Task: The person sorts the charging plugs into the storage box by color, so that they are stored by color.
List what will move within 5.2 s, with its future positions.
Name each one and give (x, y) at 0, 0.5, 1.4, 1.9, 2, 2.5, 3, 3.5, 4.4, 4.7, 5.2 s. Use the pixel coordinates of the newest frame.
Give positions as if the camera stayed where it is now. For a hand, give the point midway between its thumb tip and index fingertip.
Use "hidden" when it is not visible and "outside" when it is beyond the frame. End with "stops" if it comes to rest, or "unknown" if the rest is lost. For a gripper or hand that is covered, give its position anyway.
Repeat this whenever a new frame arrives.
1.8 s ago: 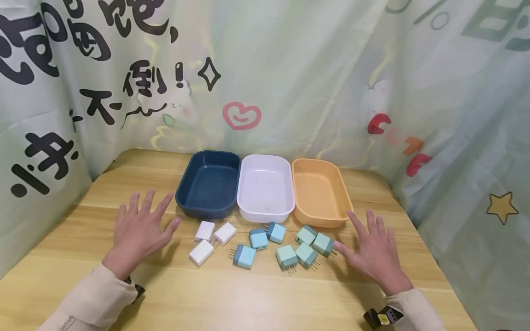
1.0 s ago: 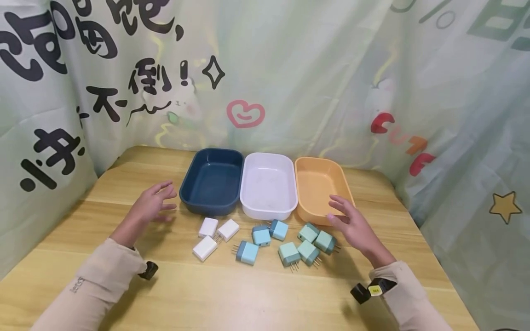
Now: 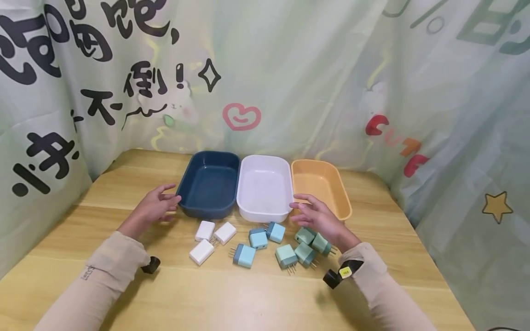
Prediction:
right hand: (301, 201) (288, 200) (264, 203) (257, 207) (256, 208) (244, 214) (236, 220) (229, 223) (225, 231) (226, 234) (229, 234)

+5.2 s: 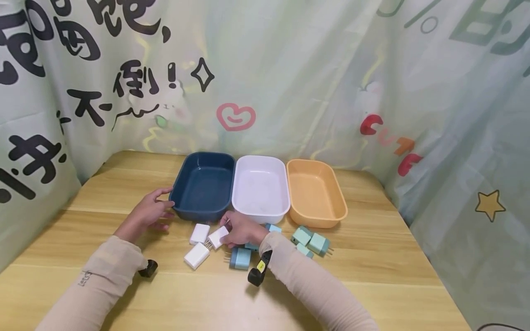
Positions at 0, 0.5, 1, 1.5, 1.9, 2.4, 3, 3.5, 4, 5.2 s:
white charger plug: (219, 237) (217, 238) (218, 234) (218, 226) (218, 221) (219, 212) (219, 205) (220, 201) (223, 199) (214, 191)
right hand: (224, 237) (222, 235) (223, 230) (223, 223) (223, 220) (223, 210) (225, 208) (226, 204) (229, 201) (221, 192)

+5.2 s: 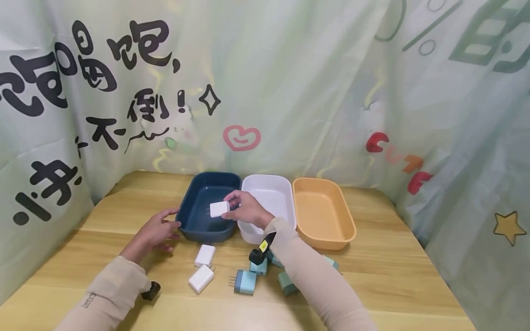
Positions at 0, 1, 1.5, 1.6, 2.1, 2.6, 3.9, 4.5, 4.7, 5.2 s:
white charger plug: (219, 209) (215, 206) (214, 219) stops
right hand: (226, 210) (223, 205) (224, 203) (225, 202) (229, 202) (228, 205) (214, 250) (209, 260) stops

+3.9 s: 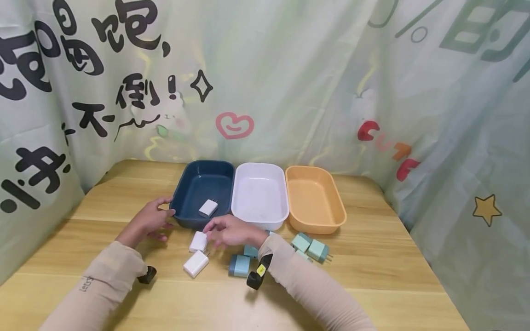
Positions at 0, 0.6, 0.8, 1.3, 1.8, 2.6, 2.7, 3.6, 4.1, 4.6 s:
white charger plug: (195, 264) (195, 264) (195, 264) (195, 264) (195, 264) (195, 268) (195, 270) (194, 274) stops
right hand: (208, 238) (204, 247) (202, 247) (201, 249) (202, 252) (200, 255) (200, 257) (201, 271) stops

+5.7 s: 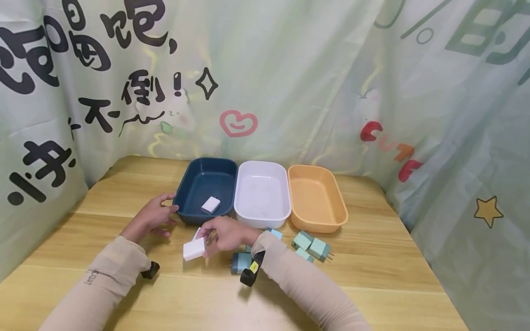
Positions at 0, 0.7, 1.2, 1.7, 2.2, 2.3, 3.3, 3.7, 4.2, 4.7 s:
white charger plug: (194, 249) (195, 237) (197, 228) (199, 220) (203, 209) (203, 207) (201, 191) (200, 189) stops
right hand: (205, 249) (205, 239) (208, 229) (209, 221) (212, 209) (212, 208) (210, 193) (209, 191) stops

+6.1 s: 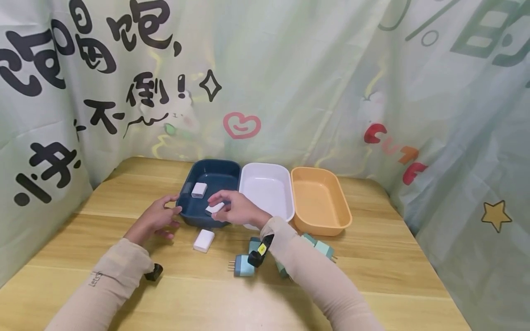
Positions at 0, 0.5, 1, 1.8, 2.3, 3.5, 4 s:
white charger plug: (204, 240) (204, 240) (204, 240) (204, 240) (202, 244) (201, 252) (198, 250)
right hand: (213, 211) (211, 226) (212, 238) (212, 241) (208, 245) (209, 253) (206, 250)

